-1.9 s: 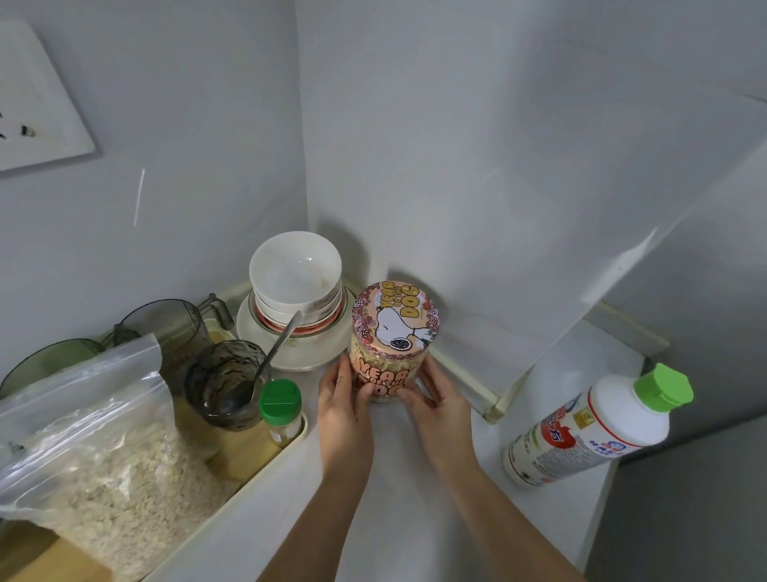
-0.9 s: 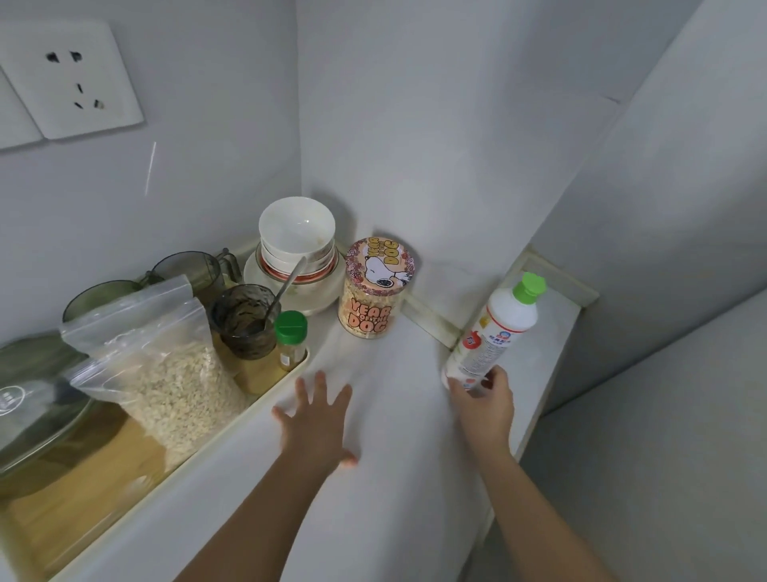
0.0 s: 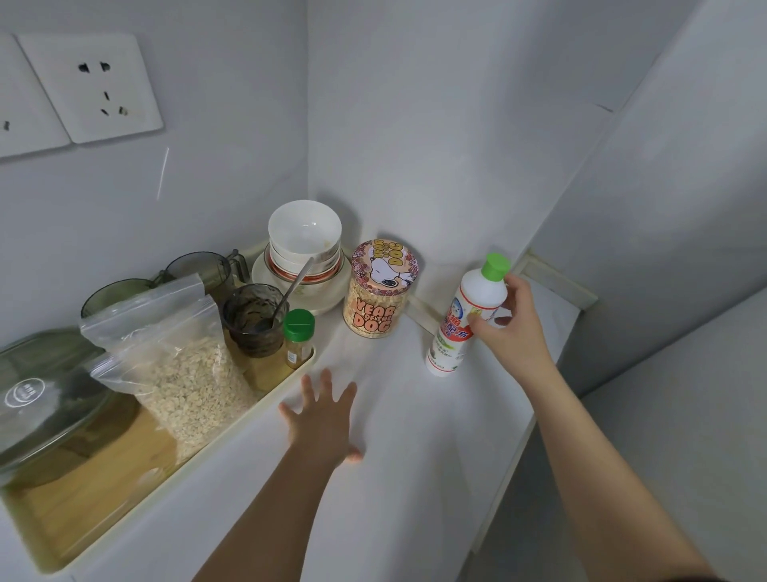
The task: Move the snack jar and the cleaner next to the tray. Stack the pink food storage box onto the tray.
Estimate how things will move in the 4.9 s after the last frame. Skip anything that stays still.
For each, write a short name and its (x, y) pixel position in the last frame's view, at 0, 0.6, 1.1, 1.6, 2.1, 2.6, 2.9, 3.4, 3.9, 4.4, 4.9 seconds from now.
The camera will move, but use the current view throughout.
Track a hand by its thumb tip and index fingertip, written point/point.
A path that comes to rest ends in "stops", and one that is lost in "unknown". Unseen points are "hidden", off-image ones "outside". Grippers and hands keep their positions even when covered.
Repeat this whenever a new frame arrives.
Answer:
left hand: (360, 452)/(351, 376) (361, 451)/(352, 376) (248, 478)/(245, 431) (196, 524)/(196, 470) unknown
right hand: (470, 319)/(492, 279) (436, 357)/(471, 333) (380, 411)/(386, 383) (239, 456)/(235, 430) outside unknown

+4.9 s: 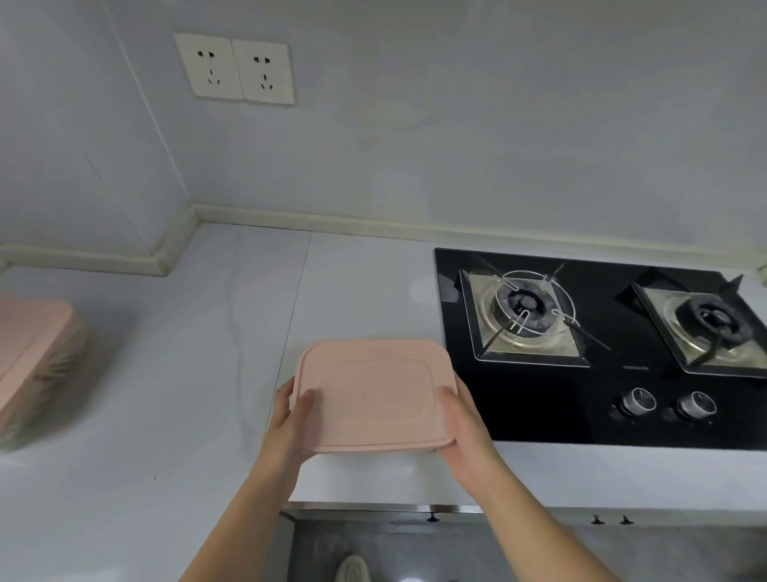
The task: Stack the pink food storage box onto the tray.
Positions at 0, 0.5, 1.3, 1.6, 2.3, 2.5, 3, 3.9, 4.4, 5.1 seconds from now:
pink-lidded food box: (374, 395) (475, 390) outside outside outside outside outside outside stops
left hand: (315, 388)/(307, 372) (402, 375)/(400, 355) outside outside outside outside outside outside outside outside
right hand: (438, 393)/(431, 366) (543, 394)/(536, 365) outside outside outside outside outside outside outside outside

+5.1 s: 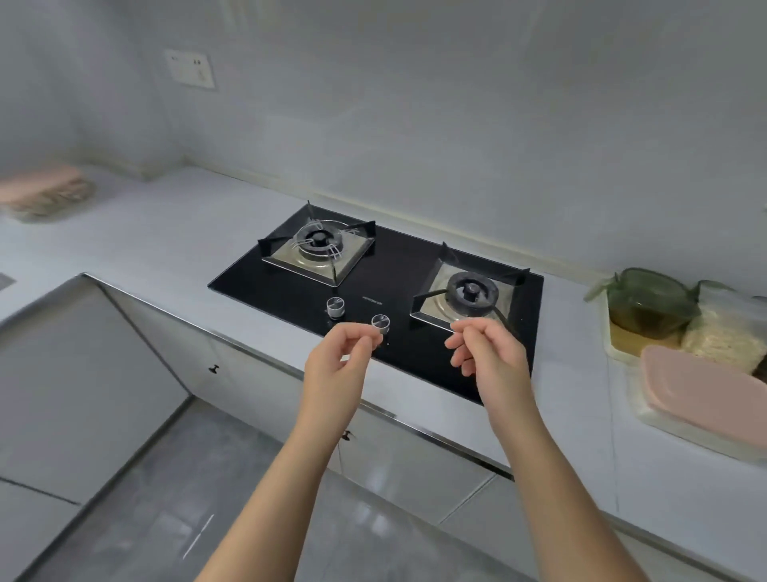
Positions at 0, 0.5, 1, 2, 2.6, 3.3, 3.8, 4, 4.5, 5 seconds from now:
pink-lidded food box: (43, 192) (43, 192) (43, 192) (43, 192) (34, 190) (95, 213) (109, 198) (114, 196) (150, 225) (226, 243)
left hand: (364, 342)/(381, 334) (233, 285)/(247, 276) (118, 239)/(128, 229) outside outside (35, 198)/(42, 198) (46, 178)/(59, 177) (48, 175)/(66, 175) (80, 198)/(96, 198) (157, 202)/(177, 202)
right hand: (469, 335)/(449, 332) (309, 265)/(293, 263) (175, 209)/(160, 209) (56, 173)/(43, 173) (49, 170)/(62, 163) (123, 195)/(125, 202) (132, 179)/(134, 182) (137, 175)/(135, 179) (177, 211)/(177, 209) (259, 252)/(259, 242)

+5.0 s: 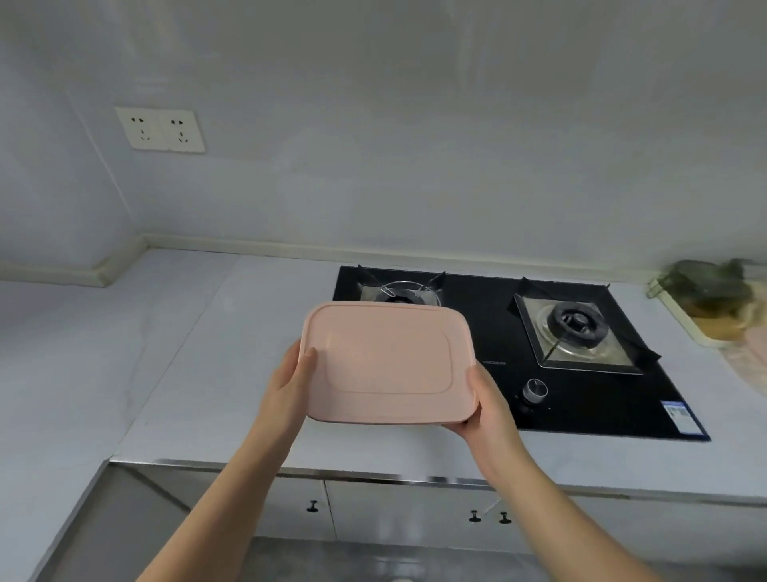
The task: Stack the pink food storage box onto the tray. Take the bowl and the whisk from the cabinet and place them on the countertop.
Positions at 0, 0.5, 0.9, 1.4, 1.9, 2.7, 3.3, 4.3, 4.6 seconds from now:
pink-lidded food box: (388, 364) (561, 315) (636, 328) outside outside outside outside outside outside
left hand: (314, 344)/(326, 333) (498, 290)/(502, 283) (578, 298)/(574, 290) (750, 340)/(739, 327) outside outside outside outside outside
right hand: (471, 368)/(451, 354) (641, 335)/(619, 326) (714, 355)/(690, 343) outside outside outside outside outside outside

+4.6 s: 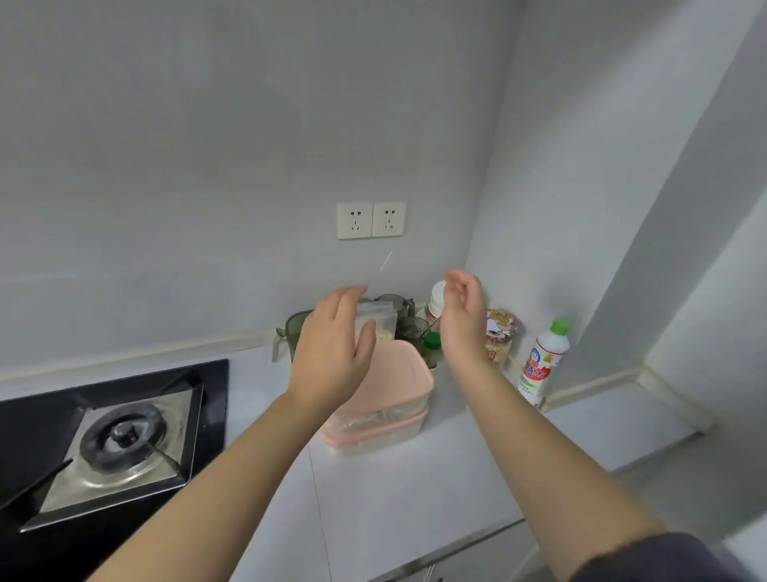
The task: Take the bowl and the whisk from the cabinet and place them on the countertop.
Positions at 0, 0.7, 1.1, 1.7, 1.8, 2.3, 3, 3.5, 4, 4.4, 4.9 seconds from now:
left hand: (369, 318)/(362, 287) outside outside outside unknown
right hand: (450, 286)/(447, 271) outside outside outside outside unknown

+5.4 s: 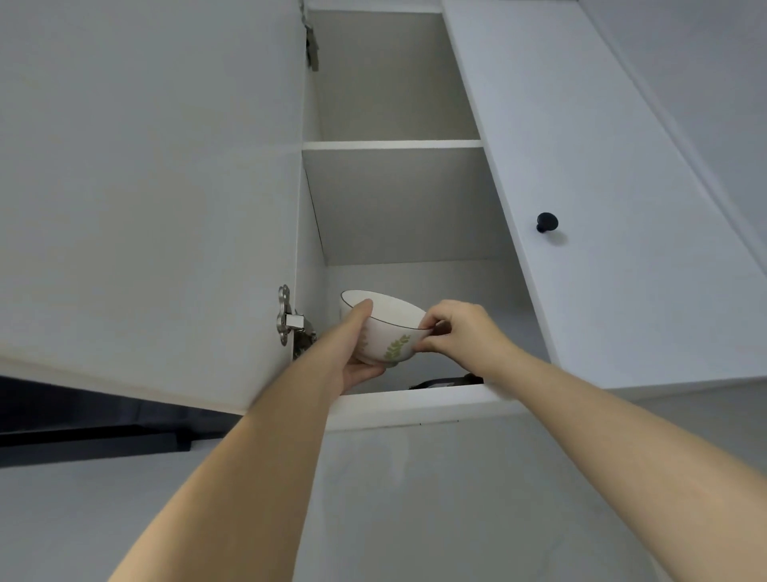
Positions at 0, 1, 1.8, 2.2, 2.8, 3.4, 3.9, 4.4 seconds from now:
white bowl with dark rim: (385, 328) (398, 303) hidden hidden hidden hidden hidden hidden
left hand: (376, 306)/(372, 327) (379, 305)/(361, 292) unknown
right hand: (414, 349)/(419, 339) (500, 334)/(476, 333) unknown

